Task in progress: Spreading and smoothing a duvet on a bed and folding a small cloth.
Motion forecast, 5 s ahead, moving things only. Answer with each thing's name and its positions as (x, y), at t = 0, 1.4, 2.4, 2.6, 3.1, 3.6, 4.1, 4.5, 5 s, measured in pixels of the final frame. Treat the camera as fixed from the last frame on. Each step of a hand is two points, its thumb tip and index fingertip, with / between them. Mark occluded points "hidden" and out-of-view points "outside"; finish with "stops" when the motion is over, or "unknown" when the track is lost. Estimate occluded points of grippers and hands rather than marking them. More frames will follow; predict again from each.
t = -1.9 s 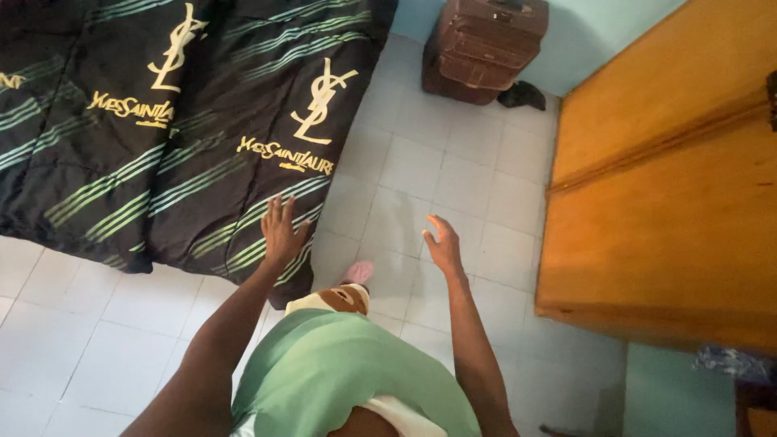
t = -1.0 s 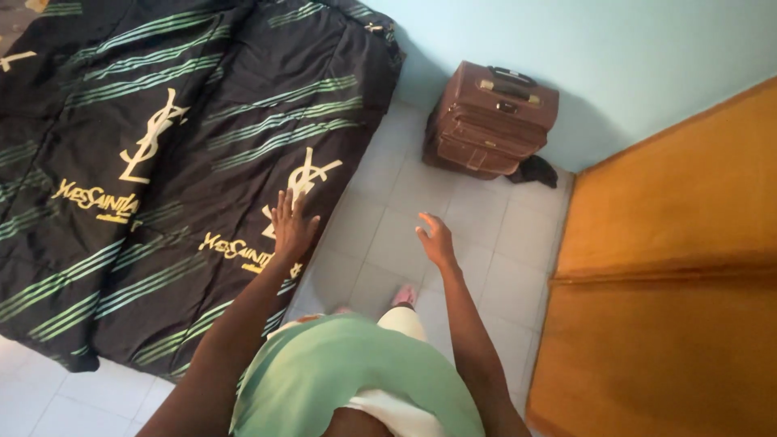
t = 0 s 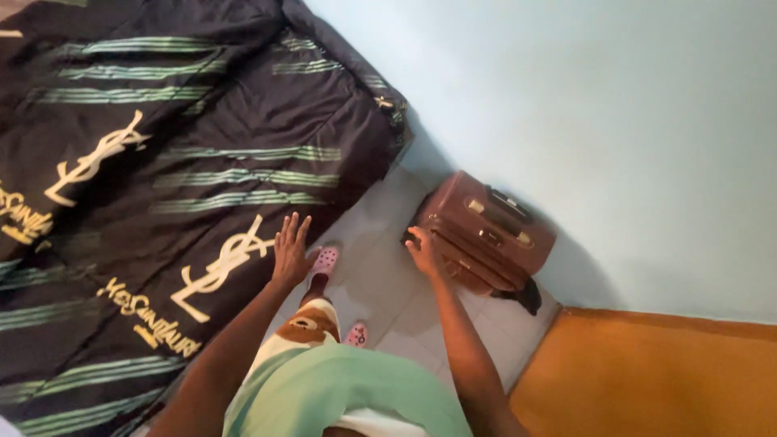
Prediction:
black duvet with green stripes and gold logos: (146, 194) (268, 111) (268, 132) (259, 134) (240, 155) (163, 213) stops
left hand: (321, 250)/(308, 216) (420, 120)/(431, 102) (426, 130)/(428, 120) (419, 142)/(423, 131) (396, 174)/(396, 148) (315, 221)/(297, 197) (288, 291)/(257, 278) (269, 307)/(235, 299) (219, 331)/(179, 328)
right hand: (405, 240)/(409, 227) (423, 122)/(436, 107) (424, 127)/(426, 123) (416, 141)/(419, 137) (410, 166)/(417, 155) (392, 204)/(396, 191) (361, 208)/(361, 195) (349, 227)/(349, 214) (322, 243)/(320, 228)

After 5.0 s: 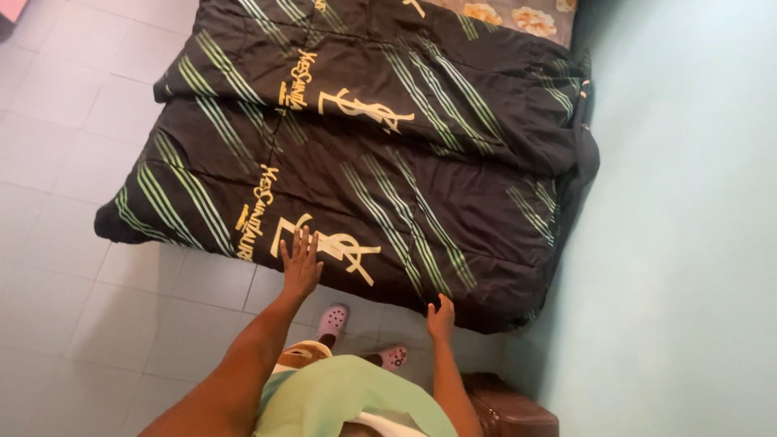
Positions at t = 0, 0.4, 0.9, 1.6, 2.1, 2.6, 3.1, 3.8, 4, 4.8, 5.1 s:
left hand: (325, 262)/(317, 231) (307, 252)/(294, 221) (314, 282)/(293, 256) (312, 271)/(279, 250) (209, 261)/(167, 236) (137, 226)/(93, 202) (45, 129)/outside outside outside outside outside
right hand: (432, 301)/(442, 292) (430, 269)/(441, 256) (432, 256)/(438, 240) (382, 236)/(384, 215) (288, 222)/(290, 199) (242, 191)/(241, 167) (182, 114)/(181, 91) (85, 101)/(93, 79) (63, 101)/(73, 79) (32, 21)/outside outside

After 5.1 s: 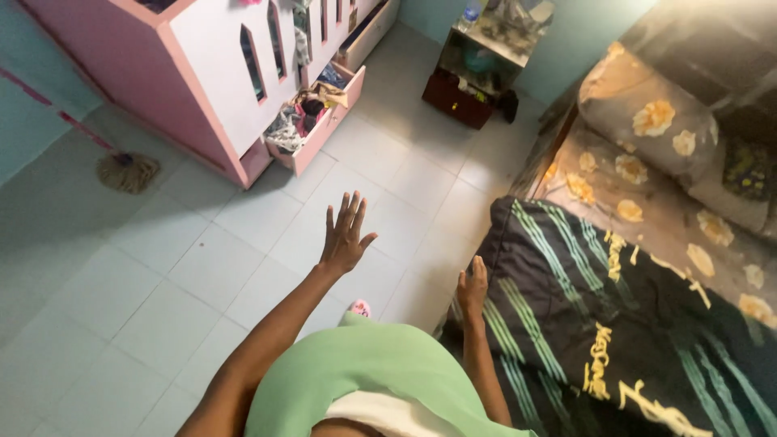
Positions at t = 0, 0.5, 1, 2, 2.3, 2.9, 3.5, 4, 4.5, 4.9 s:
small beige striped cloth: hidden hidden outside outside outside outside outside (477, 60) (439, 205) (440, 290)
left hand: (377, 235)/(363, 199) (366, 163)/(351, 129) (338, 30)/outside outside outside outside outside (488, 51)/(516, 15) (480, 157)/(517, 133) (452, 250)/(497, 235)
right hand: (463, 268)/(477, 254) (446, 200)/(459, 184) (418, 105)/(431, 90) outside outside outside outside (501, 53)/(510, 63) (472, 217)/(473, 220) (460, 304)/(466, 310)

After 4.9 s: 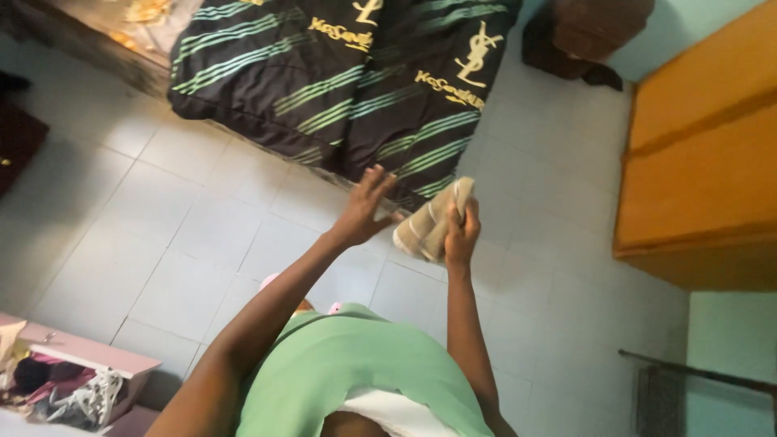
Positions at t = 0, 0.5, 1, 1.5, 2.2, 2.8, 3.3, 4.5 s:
small beige striped cloth: (431, 222) (453, 194) (476, 174) (510, 152) (490, 130) stops
left hand: (397, 213)/(387, 170) (447, 173)/(447, 163) (465, 150)/(458, 145) (449, 139)/(444, 125) (471, 145)/(460, 106) (467, 150)/(456, 107) (472, 149)/(456, 108) (473, 147)/(458, 106)
right hand: (453, 206)/(455, 200) (468, 191)/(489, 165) (526, 150)/(525, 134) (538, 115)/(536, 117) (475, 93)/(474, 82) (468, 88)/(462, 77) (464, 95)/(458, 83) (454, 89)/(456, 90)

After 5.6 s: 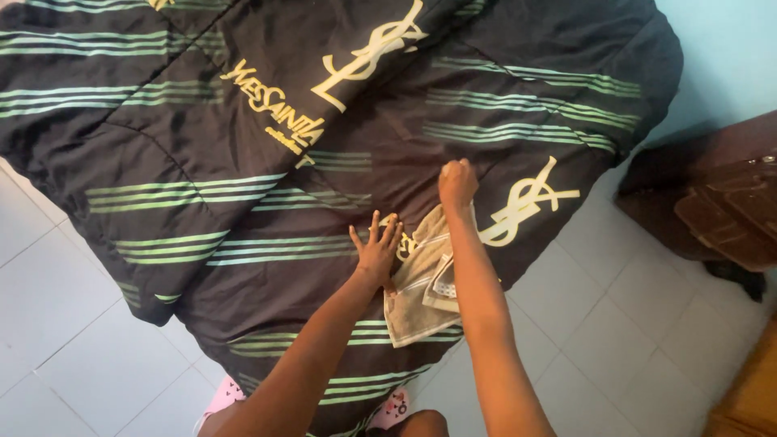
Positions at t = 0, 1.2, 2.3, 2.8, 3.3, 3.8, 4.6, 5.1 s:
small beige striped cloth: (425, 277) (431, 298) outside outside outside hidden hidden hidden
left hand: (392, 299)/(400, 225) (378, 290)/(392, 229) (183, 424)/(161, 392) outside outside outside unknown
right hand: (444, 168)/(447, 169) (480, 294)/(493, 269) (248, 415)/(246, 396) outside outside unknown

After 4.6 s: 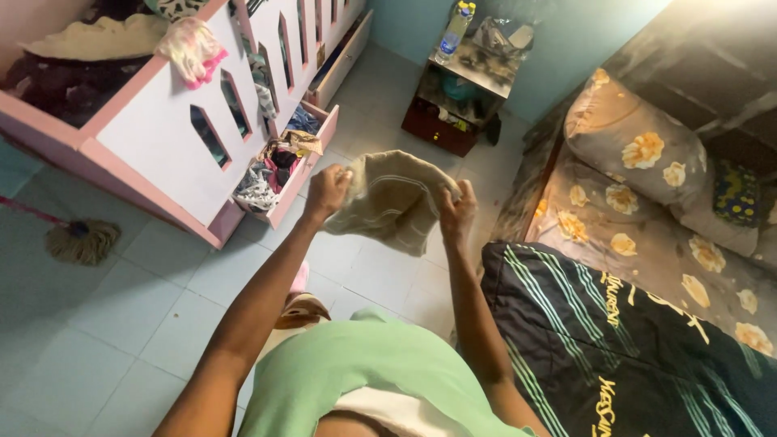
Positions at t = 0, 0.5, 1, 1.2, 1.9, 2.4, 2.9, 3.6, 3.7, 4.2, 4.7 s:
small beige striped cloth: (388, 200) (341, 116) (309, 44) (291, 21) outside outside hidden hidden hidden hidden hidden
left hand: (346, 170)/(343, 176) (345, 96)/(356, 107) (313, 33)/(314, 33) outside (251, 6)/outside (327, 39)/outside (410, 174)/(427, 140) (456, 226)/(480, 202) (465, 221)/(489, 199) (493, 218)/(513, 200) (504, 241)/(523, 225)
right hand: (444, 186)/(446, 190) (345, 116)/(365, 95) (313, 38)/outside (314, 46)/(321, 34) (278, 17)/outside (395, 133)/(405, 123) (442, 296)/(456, 293) (440, 370)/(453, 372) (450, 366)/(463, 369) (495, 302)/(506, 304) (516, 282)/(528, 282)

